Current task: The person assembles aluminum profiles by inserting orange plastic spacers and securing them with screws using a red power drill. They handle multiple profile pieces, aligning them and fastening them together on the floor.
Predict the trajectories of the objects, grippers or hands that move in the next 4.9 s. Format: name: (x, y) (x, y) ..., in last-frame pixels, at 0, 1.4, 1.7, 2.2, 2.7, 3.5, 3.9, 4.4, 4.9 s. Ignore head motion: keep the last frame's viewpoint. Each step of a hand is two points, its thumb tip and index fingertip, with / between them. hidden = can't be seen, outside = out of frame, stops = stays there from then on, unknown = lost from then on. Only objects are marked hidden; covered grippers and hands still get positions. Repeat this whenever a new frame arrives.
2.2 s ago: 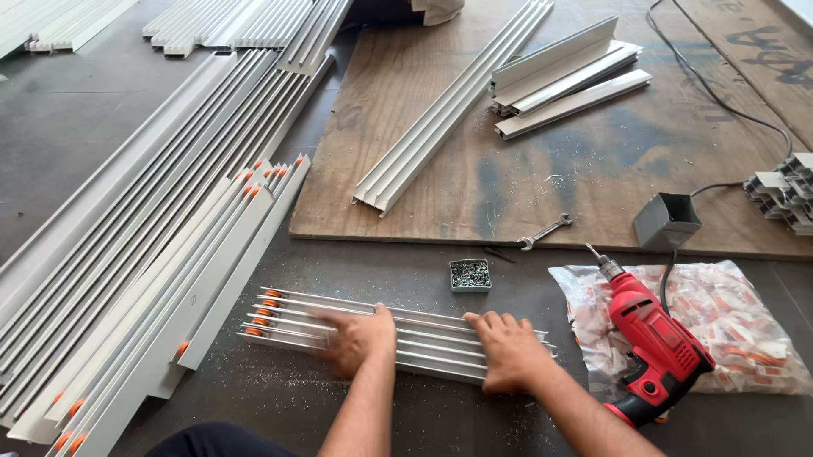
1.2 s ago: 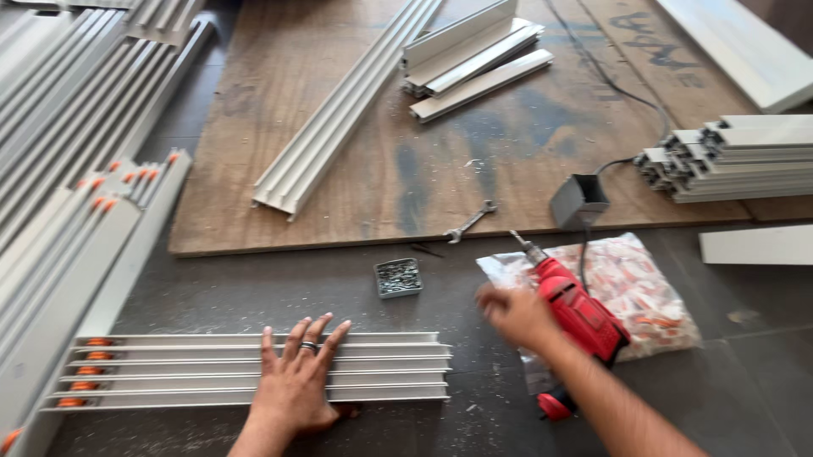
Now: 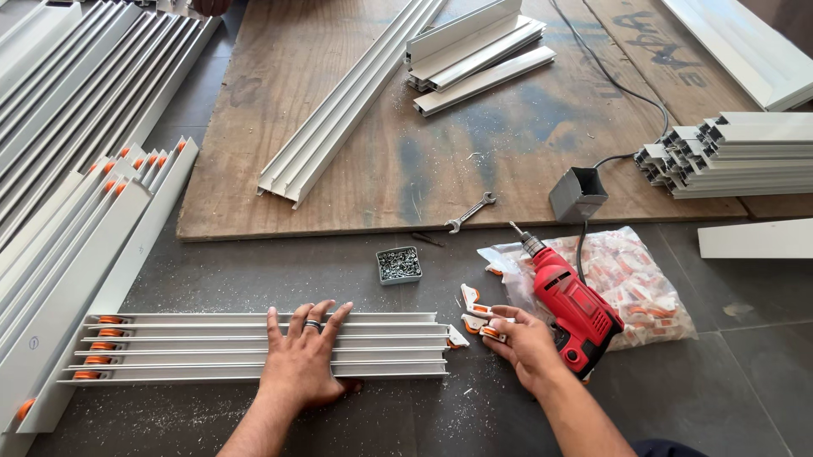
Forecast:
orange and white plastic roller: hidden (453, 340) (466, 332) (428, 339) stops
orange and white plastic roller: hidden hidden hidden hidden (467, 364) (437, 352) (413, 353) stops
orange and white plastic roller: (474, 324) (474, 324) (474, 324) (474, 324) (474, 324) (474, 324) (474, 324) (460, 328) (439, 328)
left hand: (355, 395)/(347, 303) (370, 321)/(356, 310) stops
right hand: (497, 320)/(493, 311) (453, 350)/(451, 329) (465, 334)/(469, 325) (452, 340)/(449, 338) (466, 361)/(469, 345) (452, 348)/(456, 342) (456, 366)/(446, 342) (470, 317)/(470, 319) (454, 326)/(452, 325)

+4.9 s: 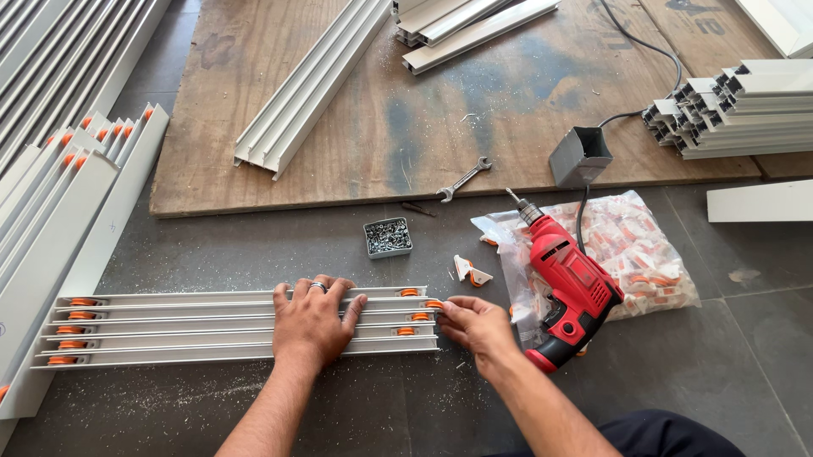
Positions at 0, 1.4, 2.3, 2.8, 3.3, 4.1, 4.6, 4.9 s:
red power drill: (573, 275) (573, 275) (573, 275) (573, 275) (561, 267) (566, 234) (480, 293) (467, 302)
orange and white plastic roller: (480, 277) (464, 305) (426, 343) stops
small metal screw: hidden hidden hidden hidden hidden hidden (363, 234) (349, 248)
left hand: (360, 299)/(345, 286) (360, 299)/(345, 285) (359, 299)/(346, 285) (369, 305)/(351, 275) (388, 247)/(384, 232) (396, 238)/(390, 235) (340, 242)/(350, 234) (328, 246)/(339, 241)
right hand: (449, 302)/(447, 301) (481, 313)/(477, 305) (443, 341)/(442, 345) (575, 274)/(604, 267) (549, 286)/(544, 281) (571, 283)/(536, 247) (495, 335)/(484, 288) (489, 347)/(478, 295)

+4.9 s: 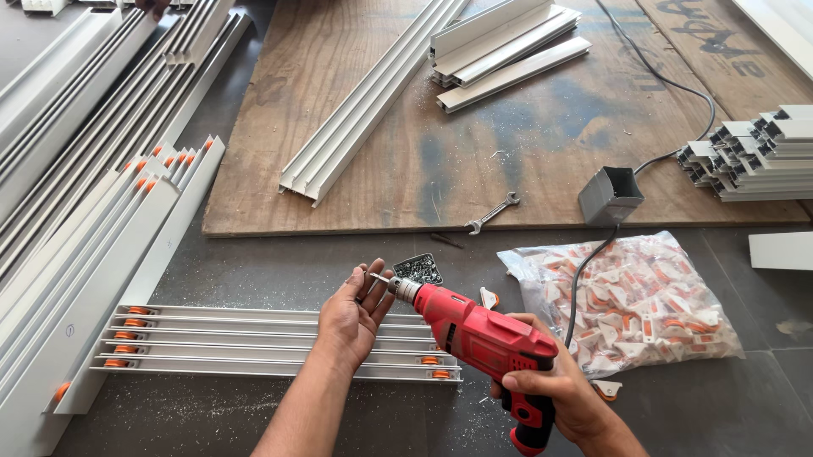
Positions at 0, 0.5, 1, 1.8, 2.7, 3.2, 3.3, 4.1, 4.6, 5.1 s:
bundle of short white aluminum profiles: (280, 343) (280, 343) (280, 343) (263, 350) stops
red power drill: (489, 340) (481, 347) (542, 349) (485, 363) (458, 362) (424, 368) (424, 368) (426, 368) (427, 372) (432, 376)
small metal screw: (373, 274) (372, 286) (407, 306) hidden hidden hidden hidden hidden hidden hidden
left hand: (354, 272)/(364, 267) (360, 280)/(367, 280) (392, 300)/(402, 302) (430, 395)/(433, 351) (430, 393)/(436, 353) (429, 391)/(431, 346) (428, 389)/(431, 343) (428, 387)/(429, 340) stops
right hand: (510, 383)/(499, 328) (501, 398)/(499, 329) (573, 399)/(562, 315) (527, 402)/(488, 324) (507, 403)/(472, 315) (475, 404)/(446, 330) (475, 407)/(444, 330) (486, 402)/(446, 332) (490, 402)/(443, 333) (494, 397)/(438, 349)

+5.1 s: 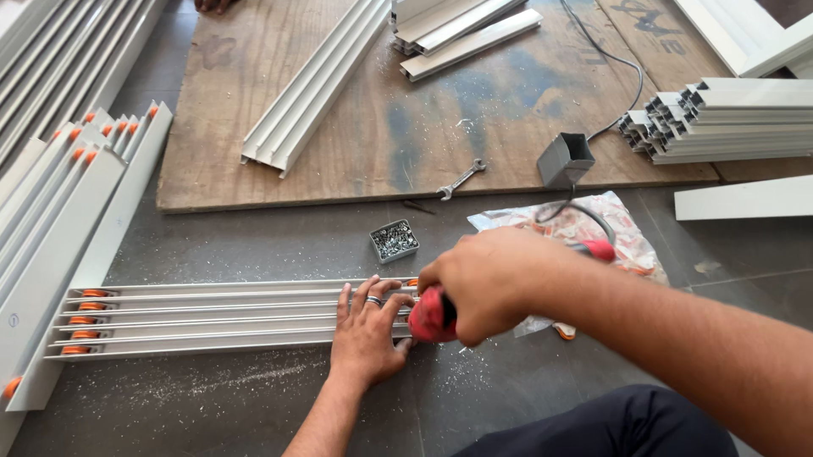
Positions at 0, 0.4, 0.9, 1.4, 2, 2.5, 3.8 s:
bundle of short white aluminum profiles: (246, 317) (259, 310) (276, 302) (276, 302) (276, 302) (276, 302) (269, 302)
red power drill: (433, 315) (481, 328) (535, 276) (529, 275) (513, 277) (491, 289) (509, 282)
left hand: (411, 344)/(409, 297) (418, 347)/(416, 294) (387, 251)/(386, 240) (387, 229)/(385, 226) (367, 227)/(374, 227) (364, 238)/(370, 236) (397, 346)/(397, 283)
right hand: (483, 335)/(427, 301) (516, 364)/(467, 296) (557, 279)/(540, 273) (545, 273)/(529, 268) (533, 278)/(518, 272) (512, 295)/(494, 284) (515, 305)/(504, 257)

